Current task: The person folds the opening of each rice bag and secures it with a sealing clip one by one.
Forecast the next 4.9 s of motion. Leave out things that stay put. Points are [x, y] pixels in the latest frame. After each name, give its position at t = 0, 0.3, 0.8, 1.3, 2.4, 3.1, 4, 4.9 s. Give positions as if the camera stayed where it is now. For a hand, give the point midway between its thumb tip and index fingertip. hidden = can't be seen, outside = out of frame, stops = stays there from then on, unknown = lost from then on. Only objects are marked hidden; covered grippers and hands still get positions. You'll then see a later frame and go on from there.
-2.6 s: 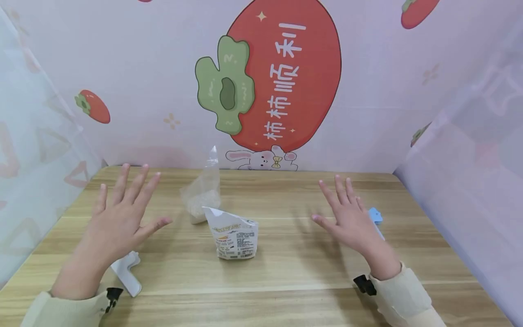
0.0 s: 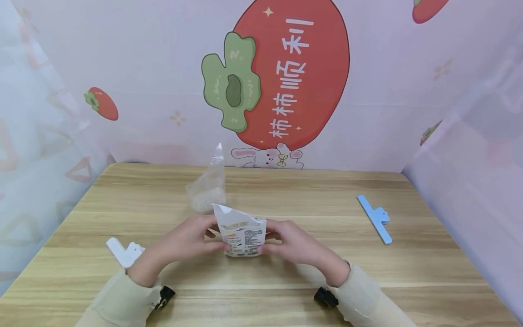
white printed rice bag: [242, 235] [249, 236] [263, 238] [275, 238] [285, 236] stops
left hand: [233, 238] [240, 240] [254, 243] [266, 245] [276, 244] [277, 212] [285, 211] [280, 210]
right hand: [254, 242] [260, 243] [273, 244] [286, 245] [299, 212] [296, 210] [292, 218] [296, 223]

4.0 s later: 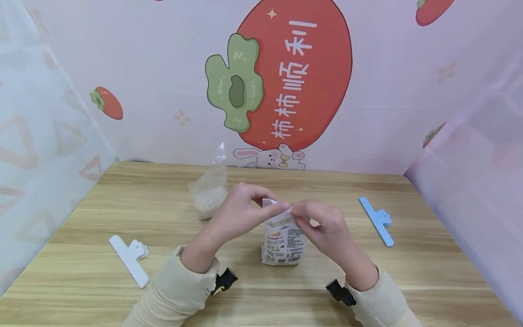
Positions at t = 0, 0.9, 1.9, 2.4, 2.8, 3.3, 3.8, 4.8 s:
right hand: [293, 218] [296, 223] [289, 222] [295, 229] [294, 231] [304, 217] [340, 198] [383, 195]

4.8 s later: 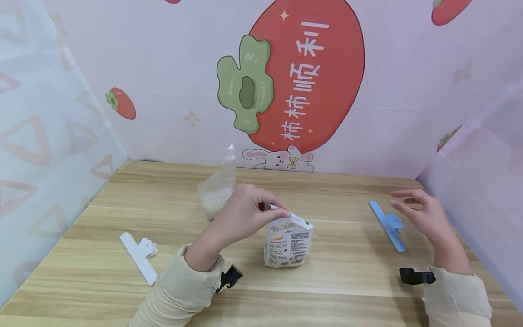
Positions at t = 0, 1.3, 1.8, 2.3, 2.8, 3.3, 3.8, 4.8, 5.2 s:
blue sealing clip: [389, 224] [389, 225] [389, 227] [391, 228] [389, 219] [381, 205] [367, 199] [336, 208] [327, 214]
right hand: [395, 198] [397, 218] [398, 218] [399, 219] [396, 210] [393, 196] [380, 192] [352, 205] [341, 211]

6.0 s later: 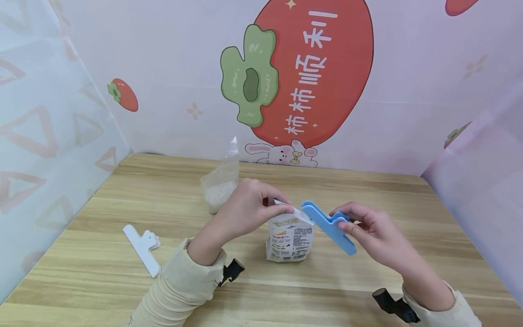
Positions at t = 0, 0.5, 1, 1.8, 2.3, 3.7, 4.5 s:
blue sealing clip: [332, 226] [330, 230] [326, 228] [320, 226] [319, 225] [309, 220] [298, 214]
left hand: [293, 212] [294, 213] [294, 212] [294, 212] [285, 206] [275, 216] [281, 215]
right hand: [334, 223] [331, 226] [325, 224] [320, 222] [321, 222] [312, 215] [302, 209]

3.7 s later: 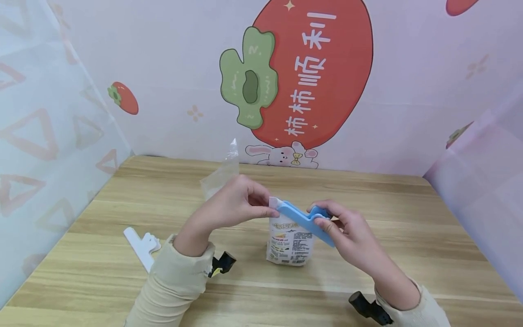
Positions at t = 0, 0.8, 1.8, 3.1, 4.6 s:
white printed rice bag: [290, 240] [288, 242] [288, 241] [291, 240] [304, 228]
blue sealing clip: [309, 222] [297, 215] [293, 214] [296, 216] [311, 200]
left hand: [275, 218] [280, 217] [280, 218] [276, 243] [292, 231]
right hand: [312, 216] [302, 211] [300, 214] [312, 247] [317, 235]

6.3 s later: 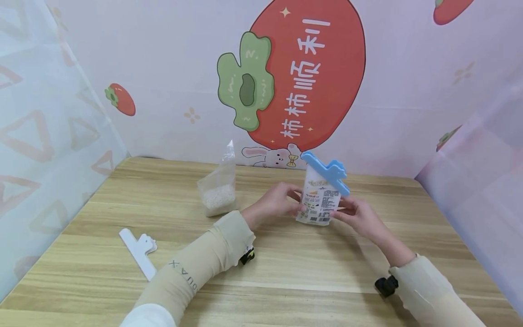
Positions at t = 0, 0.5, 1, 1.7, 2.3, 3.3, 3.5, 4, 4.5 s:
left hand: [308, 203] [310, 199] [309, 199] [288, 200] [242, 211] [187, 190] [189, 191] [200, 190] [205, 196]
right hand: [332, 206] [333, 201] [334, 202] [351, 202] [326, 212] [276, 202] [269, 200] [255, 195] [241, 194]

